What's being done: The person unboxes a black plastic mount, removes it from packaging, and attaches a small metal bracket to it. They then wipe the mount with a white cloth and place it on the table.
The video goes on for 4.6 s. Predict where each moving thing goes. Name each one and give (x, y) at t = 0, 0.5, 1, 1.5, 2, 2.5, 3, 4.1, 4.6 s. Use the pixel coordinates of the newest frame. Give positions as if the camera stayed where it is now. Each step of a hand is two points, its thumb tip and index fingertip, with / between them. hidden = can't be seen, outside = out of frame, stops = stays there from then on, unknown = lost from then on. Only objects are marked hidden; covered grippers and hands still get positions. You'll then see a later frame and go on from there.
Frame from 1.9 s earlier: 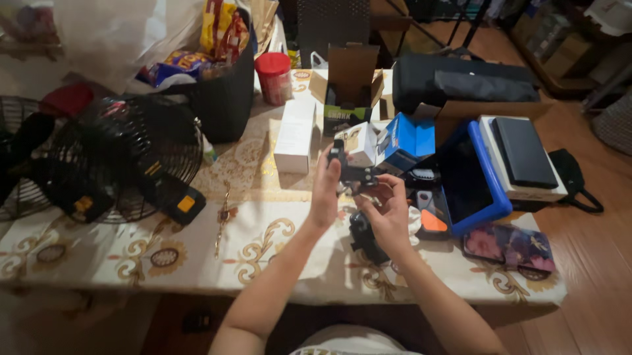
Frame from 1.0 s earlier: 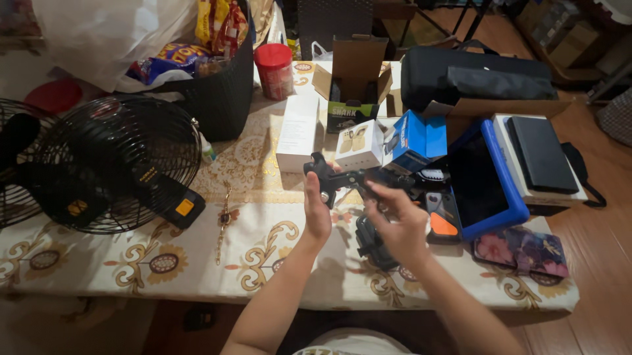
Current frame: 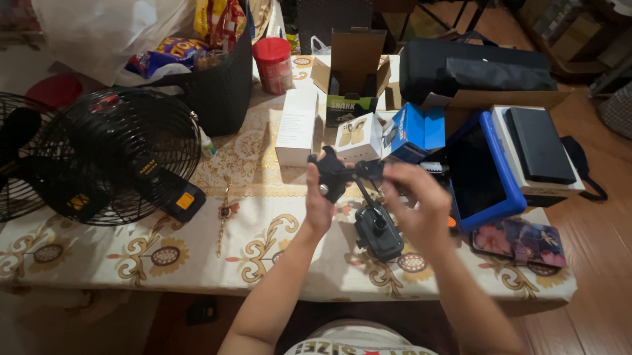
black phone clamp with silver knobs: (338, 175) (350, 184) (353, 184) (341, 186) (358, 176) (355, 195) (354, 191) (364, 185) (353, 178)
left hand: (308, 165)/(338, 154) (323, 169)/(355, 159) (340, 167)/(344, 165) (321, 167)/(338, 162) (338, 189)/(342, 179) (339, 180)/(345, 175) (340, 175)/(336, 166) (356, 216)/(354, 154) (330, 183)/(347, 178)
right hand: (384, 185)/(384, 171) (375, 178)/(376, 156) (368, 172)/(367, 168) (367, 201)/(363, 181) (349, 205)/(347, 188) (367, 191)/(363, 182) (367, 184)/(364, 175) (360, 214)/(385, 165) (378, 185)/(382, 166)

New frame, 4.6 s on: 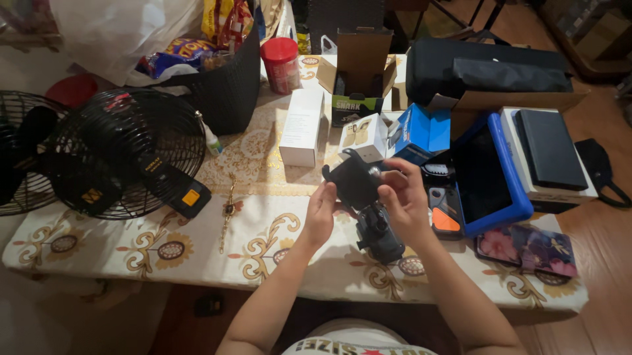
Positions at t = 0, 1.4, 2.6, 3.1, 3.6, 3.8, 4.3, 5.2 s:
black phone clamp with silver knobs: (354, 181) (352, 190) (359, 203) (358, 203) (341, 182) (363, 178) (370, 178) (370, 181)
left hand: (330, 186)/(348, 181) (341, 202)/(340, 186) (345, 217)/(354, 210) (352, 219)/(354, 218) (322, 185)/(326, 175) (341, 175)/(346, 167) (344, 183)/(344, 175) (342, 186)/(346, 178)
right hand: (379, 189)/(383, 169) (380, 183)/(376, 185) (377, 187)/(373, 200) (377, 193)/(368, 207) (370, 199)/(370, 181) (374, 187)/(371, 169) (378, 184)/(376, 175) (378, 187)/(376, 175)

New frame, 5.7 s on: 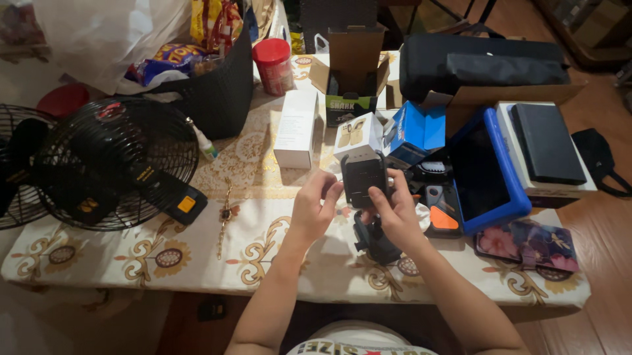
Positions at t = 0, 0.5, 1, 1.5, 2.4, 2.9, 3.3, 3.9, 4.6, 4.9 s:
black phone clamp with silver knobs: (364, 180) (364, 184) (367, 182) (363, 184) (365, 187) (364, 187) (359, 201) (356, 207) (349, 206) (346, 202)
left hand: (339, 185)/(337, 186) (334, 193)/(338, 178) (339, 189)/(340, 181) (338, 189)/(337, 186) (333, 193)/(338, 187) (335, 195)/(334, 185) (344, 198)/(340, 185) (343, 189)/(340, 185) (323, 185)/(345, 180) (326, 191)/(339, 177)
right hand: (371, 190)/(373, 176) (371, 192)/(371, 177) (373, 191)/(374, 174) (370, 195)/(375, 177) (370, 194)/(371, 181) (369, 196)/(370, 181) (369, 193)/(370, 189) (363, 195)/(367, 188) (340, 247)/(349, 181) (341, 228)/(346, 183)

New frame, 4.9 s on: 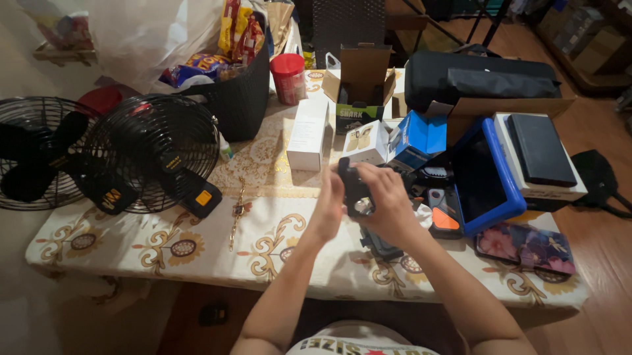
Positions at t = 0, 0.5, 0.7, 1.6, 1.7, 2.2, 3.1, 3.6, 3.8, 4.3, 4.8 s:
black phone clamp with silver knobs: (354, 189) (345, 171) (339, 172) (325, 170) (326, 172) (338, 177) (333, 177) (344, 179) (341, 178) (327, 178) (330, 176)
black mount with oblong base and long arm: (381, 245) (381, 245) (381, 245) (381, 245) (381, 245) (381, 245) (381, 245) (381, 245) (381, 245) (381, 245) (374, 229)
left hand: (336, 178)/(347, 169) (325, 158)/(338, 147) (322, 170)/(334, 152) (299, 164)/(325, 155) (299, 165)/(327, 156) (314, 165)/(341, 161) (301, 164)/(341, 162) (326, 174)/(347, 160) (319, 173)/(338, 159) (299, 163)/(332, 159) (310, 156)/(332, 159)
right hand: (347, 214)/(354, 168) (362, 198)/(372, 163) (355, 197)/(364, 173) (355, 199)/(364, 182) (336, 211)/(350, 193) (382, 177)/(376, 159) (344, 206)/(359, 189) (385, 180)/(393, 171) (380, 182)/(389, 171) (357, 206)/(363, 187) (368, 213)/(379, 205)

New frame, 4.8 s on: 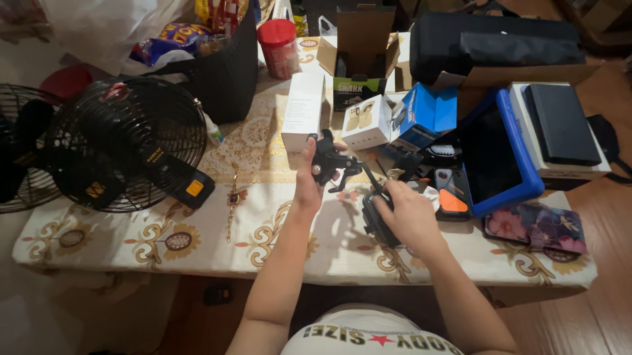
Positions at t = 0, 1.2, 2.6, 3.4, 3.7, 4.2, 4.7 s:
black mount with oblong base and long arm: (381, 219) (393, 150) (473, 97) (400, 111) (402, 113) (403, 113) (396, 114)
crumpled white cloth: (428, 196) (428, 196) (428, 196) (428, 196) (420, 197) (391, 149) (382, 150)
left hand: (308, 141)/(333, 143) (342, 151)/(319, 132) (414, 148)/(407, 110) (344, 122)/(369, 111) (341, 122)/(373, 108) (335, 122)/(372, 108) (340, 132)/(359, 112)
right hand: (374, 202)/(385, 192) (395, 154)/(390, 144) (457, 59)/(463, 94) (433, 110)/(435, 101) (418, 212)/(412, 201) (393, 158)/(394, 145) (384, 170)/(380, 156)

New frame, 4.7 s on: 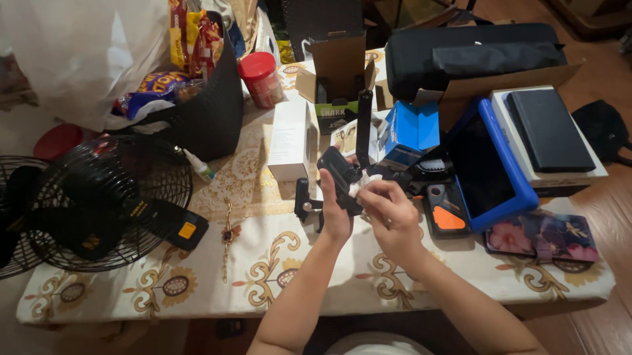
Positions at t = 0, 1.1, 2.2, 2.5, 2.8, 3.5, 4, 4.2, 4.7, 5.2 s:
black mount with oblong base and long arm: (342, 179) (344, 183) (356, 189) (351, 186) (358, 191) (355, 185) (355, 184) (356, 185) (355, 183) (358, 189)
crumpled white cloth: (363, 184) (364, 196) (374, 195) (367, 196) (373, 200) (370, 203) (363, 201) (401, 182) (411, 175) (376, 203)
left hand: (318, 171)/(339, 147) (323, 186)/(339, 149) (321, 175)/(359, 155) (329, 186)/(347, 153) (324, 174)/(364, 157) (330, 178)/(360, 153) (328, 175)/(356, 150) (314, 169)/(360, 161) (311, 169)/(360, 163) (337, 197)/(354, 156)
right hand: (368, 204)/(361, 191) (374, 213)/(360, 197) (384, 200)/(375, 191) (371, 209)/(368, 198) (383, 206)/(377, 197) (375, 210)/(372, 205) (376, 210)/(373, 205) (414, 186)/(416, 181) (423, 177)/(427, 169) (382, 210)/(380, 204)

